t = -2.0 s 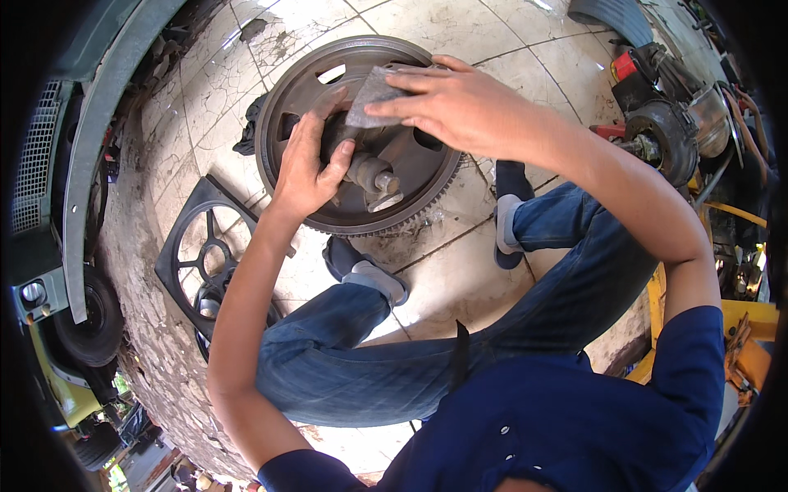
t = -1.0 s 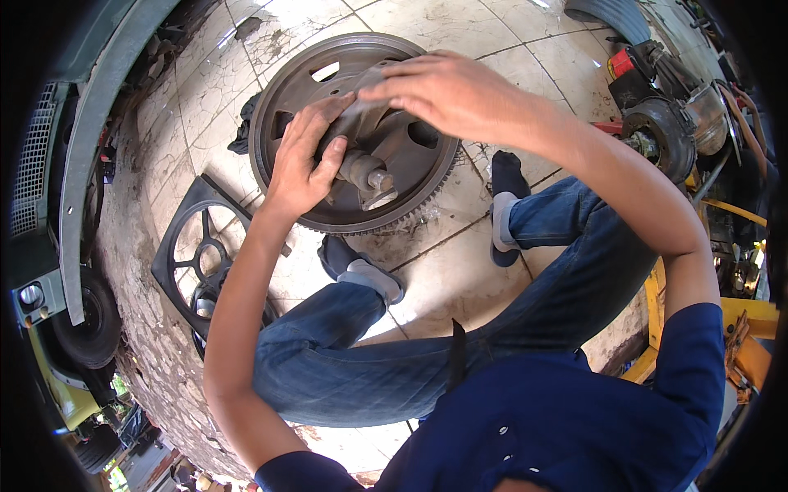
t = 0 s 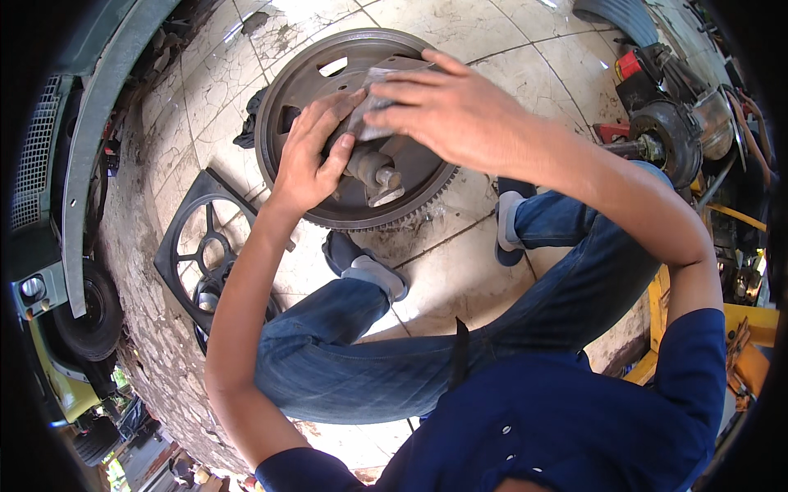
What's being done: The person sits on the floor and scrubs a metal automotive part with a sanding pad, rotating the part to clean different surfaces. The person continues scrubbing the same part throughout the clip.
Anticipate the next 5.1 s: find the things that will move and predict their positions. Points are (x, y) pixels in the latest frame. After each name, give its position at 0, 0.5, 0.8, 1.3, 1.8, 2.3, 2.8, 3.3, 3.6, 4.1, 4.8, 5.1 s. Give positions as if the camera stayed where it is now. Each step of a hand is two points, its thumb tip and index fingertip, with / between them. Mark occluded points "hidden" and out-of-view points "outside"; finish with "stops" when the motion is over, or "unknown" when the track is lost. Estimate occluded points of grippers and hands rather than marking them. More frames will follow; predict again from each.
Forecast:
grey sanding pad: (376, 105) (389, 77) (390, 76) (392, 73) (365, 100) (374, 84) (378, 72) (380, 89) (376, 95) (390, 74) (380, 104) (380, 91)
left hand: (351, 136)/(357, 95) (351, 134)/(356, 93) (352, 134)/(357, 95) (352, 113)/(359, 89) (329, 70)/(361, 73) (331, 75)/(368, 73) (330, 71)/(364, 69) (342, 75)/(360, 64) (345, 74)/(361, 64) (349, 76)/(367, 80) (350, 82)/(367, 82) (349, 77)/(361, 73)
right hand: (407, 116)/(378, 106) (405, 103)/(383, 93) (413, 95)/(389, 84) (409, 92)/(386, 77) (392, 114)/(374, 98) (401, 104)/(381, 87) (403, 95)/(383, 77) (405, 108)/(384, 92) (404, 112)/(381, 98) (415, 99)/(389, 88) (405, 129)/(378, 113) (410, 107)/(383, 95)

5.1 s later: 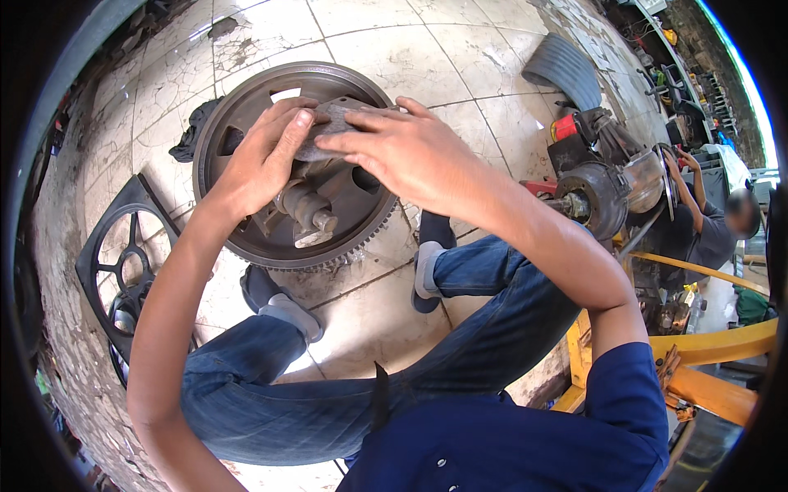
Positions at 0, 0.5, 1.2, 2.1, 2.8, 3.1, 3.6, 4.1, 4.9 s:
grey sanding pad: (330, 132) (349, 117) (341, 120) (339, 124) (341, 115) (344, 112) (337, 132) (345, 119) (348, 113)
left hand: (306, 112)/(314, 108) (305, 111)/(316, 119) (304, 114)/(317, 119) (307, 113)/(315, 117) (310, 114)/(314, 116) (314, 114)/(318, 112) (317, 117)/(323, 114) (322, 120)/(323, 114) (325, 124)/(326, 116)
right hand: (355, 152)/(331, 136) (362, 142)/(344, 124) (363, 146)/(343, 124) (362, 146)/(342, 123) (351, 147)/(336, 128) (357, 145)/(339, 127) (349, 153)/(331, 136) (353, 146)/(340, 129) (359, 144)/(342, 124)

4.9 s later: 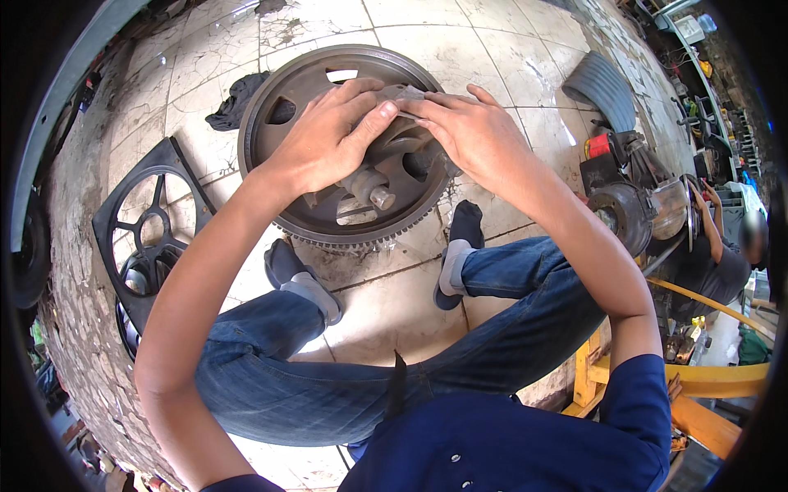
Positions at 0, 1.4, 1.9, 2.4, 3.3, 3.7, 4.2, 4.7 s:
grey sanding pad: (406, 100) (399, 127) (405, 110) (397, 127) (391, 120) (409, 101) (387, 122) (385, 126)
metal bracket with shaft: (363, 167) (358, 173) (359, 170) (359, 165) (351, 159) (354, 155) (348, 160) (349, 161)
left hand: (387, 105)/(382, 100) (384, 110)/(382, 115) (388, 112)/(383, 110) (387, 102)/(384, 97) (371, 88)/(373, 97) (375, 92)/(369, 96) (372, 85)/(369, 95) (375, 85)/(371, 94)
right hand: (414, 131)/(399, 110) (426, 145)/(391, 122) (432, 142)/(399, 122) (427, 141)/(390, 127) (422, 132)/(384, 114) (425, 125)/(396, 106) (417, 134)/(381, 117) (415, 140)/(383, 123)

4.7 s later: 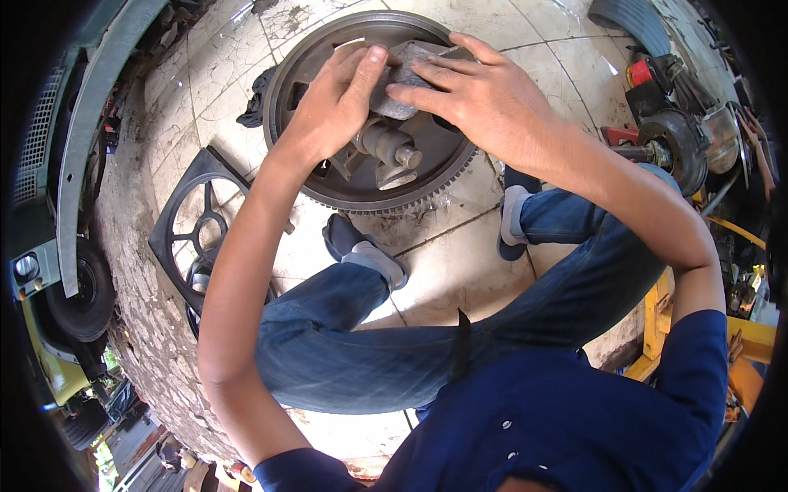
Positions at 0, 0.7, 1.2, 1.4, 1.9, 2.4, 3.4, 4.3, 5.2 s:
grey sanding pad: (403, 84) (401, 76) (400, 81) (418, 54) (399, 81) (405, 78) (406, 77) (404, 72) (403, 71)
right hand: (438, 91)/(399, 81) (436, 86)/(400, 80) (434, 85)/(398, 77) (444, 83)/(407, 65) (438, 82)/(401, 63) (436, 82)/(407, 78) (434, 84)/(402, 78) (438, 81)/(405, 75) (445, 86)/(417, 67)

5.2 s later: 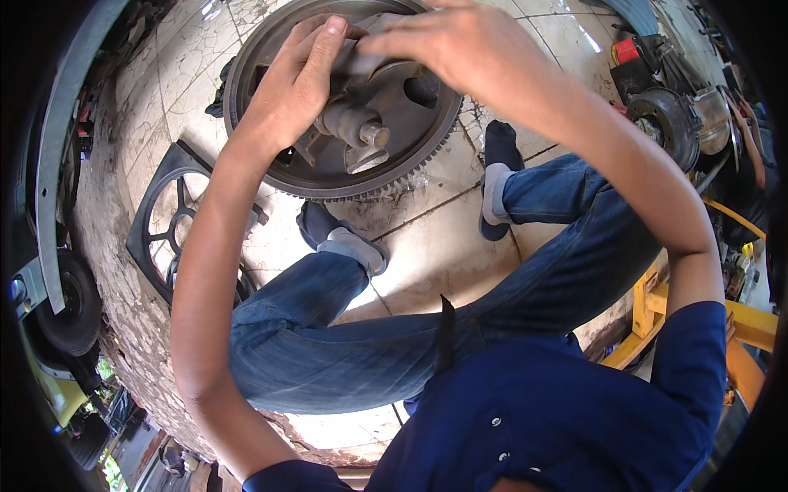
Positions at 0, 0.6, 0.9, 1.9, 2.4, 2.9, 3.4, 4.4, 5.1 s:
grey sanding pad: (371, 44) (371, 53) (361, 66) (370, 35) (364, 57) (370, 53) (374, 30) (386, 5) outside
metal bracket with shaft: (340, 101) (339, 98) (337, 104) (340, 96) (334, 98) (336, 98) (337, 97) (331, 87) (331, 87)
left hand: (338, 20)/(346, 25) (321, 15)/(347, 26) (322, 19)/(344, 29) (320, 17)/(338, 27) (316, 16)/(338, 22) (323, 18)/(342, 30) (324, 20)/(336, 25) (442, 208)/(461, 177) (425, 173)/(454, 145)
right hand: (418, 58)/(387, 40) (410, 55)/(378, 40) (402, 67)/(366, 51) (408, 57)/(379, 47) (401, 65)/(369, 52) (414, 58)/(379, 42) (414, 47)/(382, 36) (435, 6)/outside (455, 30)/(436, 19)

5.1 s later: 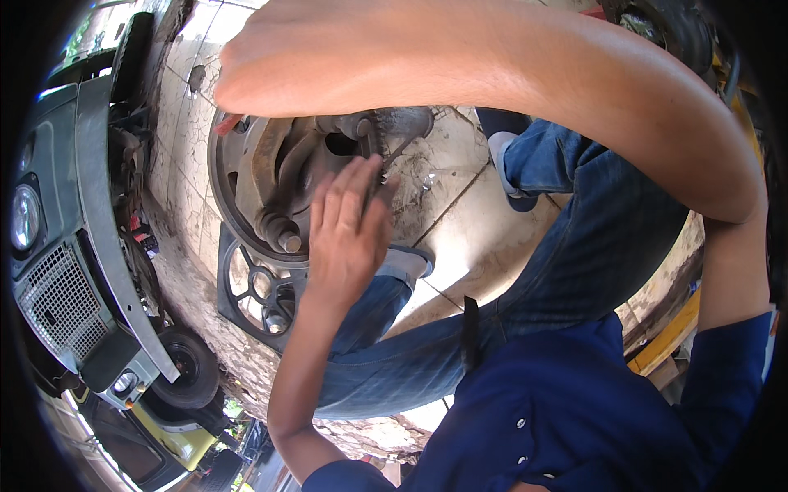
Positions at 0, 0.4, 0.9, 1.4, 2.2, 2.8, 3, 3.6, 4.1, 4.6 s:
grey sanding pad: (229, 122) (258, 157) (281, 143) (278, 143) (252, 144) (256, 137) (253, 135) (259, 124) (254, 153) (252, 155)
metal bracket with shaft: (264, 192) (268, 204) (300, 179) (313, 170) (294, 167) (301, 161) (298, 163) (283, 179) (284, 194) (293, 185)
left hand: (379, 215)/(387, 183) (240, 207)/(222, 180) (263, 187)/(260, 161) (263, 180)/(271, 162) (242, 192)/(241, 177) (237, 181)/(249, 170) (234, 183)/(250, 170) (265, 216)/(244, 190) (289, 245)/(272, 207) (307, 253)/(295, 211)
right hand: (291, 107)/(277, 104) (296, 145)/(281, 141) (316, 160)/(269, 160) (316, 160)/(277, 162) (287, 162)/(273, 157) (279, 167)/(266, 164) (276, 163)/(265, 160) (282, 139)/(267, 136) (275, 151)/(264, 148) (272, 156)/(259, 154)

